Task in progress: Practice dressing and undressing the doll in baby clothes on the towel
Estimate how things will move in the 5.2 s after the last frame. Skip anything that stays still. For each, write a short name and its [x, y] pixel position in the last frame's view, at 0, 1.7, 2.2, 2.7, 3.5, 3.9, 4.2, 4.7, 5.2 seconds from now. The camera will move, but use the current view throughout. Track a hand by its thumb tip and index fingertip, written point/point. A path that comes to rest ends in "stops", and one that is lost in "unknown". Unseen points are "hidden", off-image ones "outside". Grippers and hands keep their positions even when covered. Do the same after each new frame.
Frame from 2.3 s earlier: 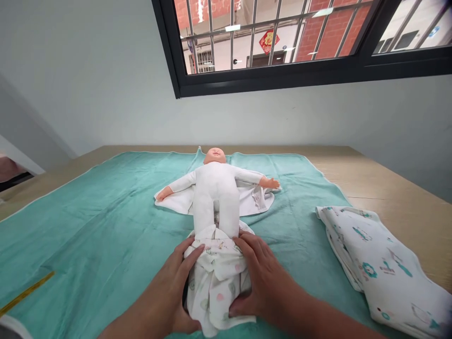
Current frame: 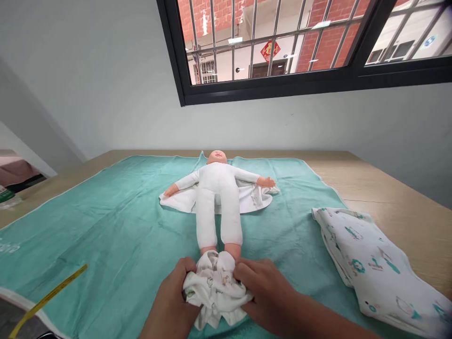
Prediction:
white patterned baby pants: [215, 290] hidden [203, 113] [223, 99] [219, 117] [219, 143] [222, 131] [203, 132] [197, 146]

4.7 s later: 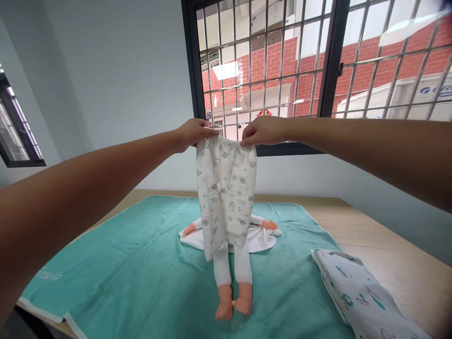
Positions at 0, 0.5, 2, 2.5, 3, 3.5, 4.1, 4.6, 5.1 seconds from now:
white patterned baby pants: [226, 191] [222, 199] [244, 222] [243, 208] [240, 200] [247, 206] [241, 203] [250, 203] [253, 200]
right hand: [238, 145]/[246, 146] [234, 166]/[237, 164] [231, 151]/[248, 153] [248, 156]/[270, 151] [243, 167]/[259, 165] [243, 168]/[266, 165] [252, 158]/[267, 158] [244, 149]/[257, 151] [248, 154]/[262, 151]

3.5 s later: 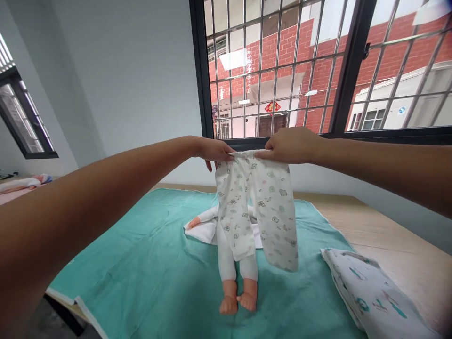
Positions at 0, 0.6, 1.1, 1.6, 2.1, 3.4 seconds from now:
white patterned baby pants: [256, 202] [249, 198] [259, 199] [264, 196] [262, 211] [253, 214]
left hand: [234, 165]/[241, 164] [222, 160]/[227, 162] [251, 163]/[256, 163] [263, 172]/[270, 170] [258, 177]/[259, 176] [245, 166]/[246, 170]
right hand: [253, 161]/[278, 158] [264, 151]/[280, 151] [255, 140]/[269, 143] [260, 145]/[275, 142] [263, 160]/[287, 153] [261, 181]/[280, 179]

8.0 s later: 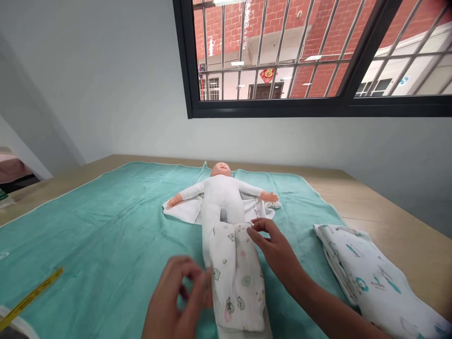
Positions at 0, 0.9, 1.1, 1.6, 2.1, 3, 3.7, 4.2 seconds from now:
white patterned baby pants: [237, 278] [238, 273] [246, 279] [236, 271] [237, 271] [240, 288] [258, 309] [138, 294]
left hand: [206, 261]/[203, 268] [212, 225]/[209, 222] [232, 251]/[236, 230] [241, 322]/[252, 289] [241, 310]/[259, 289] [214, 288]/[207, 273] unknown
right hand: [249, 228]/[251, 231] [255, 234]/[257, 231] [253, 247]/[246, 227] [253, 247]/[243, 241] [252, 252]/[243, 246] [248, 239]/[247, 236] [275, 257]/[270, 251] [165, 236]/[168, 226]

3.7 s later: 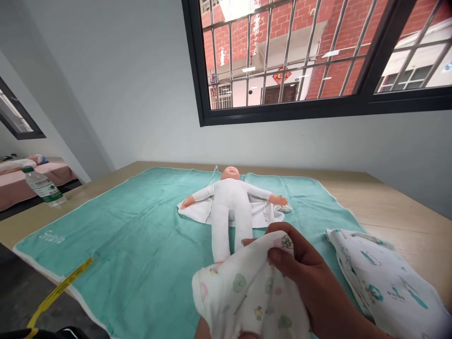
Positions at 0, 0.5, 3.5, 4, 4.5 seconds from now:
white patterned baby pants: [251, 290] [157, 276] hidden hidden [123, 249]
right hand: [266, 248]/[266, 246] [179, 230]/[181, 223] [282, 260]/[275, 262] [280, 258]/[275, 264] [275, 240]/[270, 243]

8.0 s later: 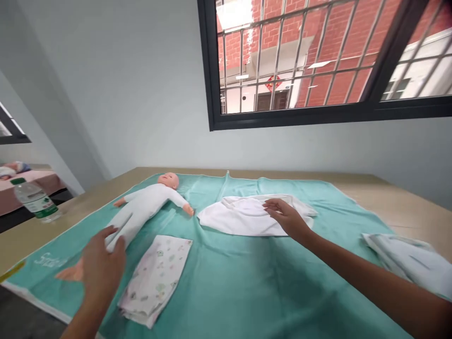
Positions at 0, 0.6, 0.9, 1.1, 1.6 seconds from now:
left hand: [138, 232]/[134, 223] [272, 237]/[273, 224] [275, 235]/[278, 233] [269, 236]/[278, 232] [271, 233]/[275, 235]
right hand: [266, 210]/[264, 205] [311, 223]/[313, 222] [311, 226]/[311, 230] [311, 226]/[312, 222] [313, 225]/[311, 222]

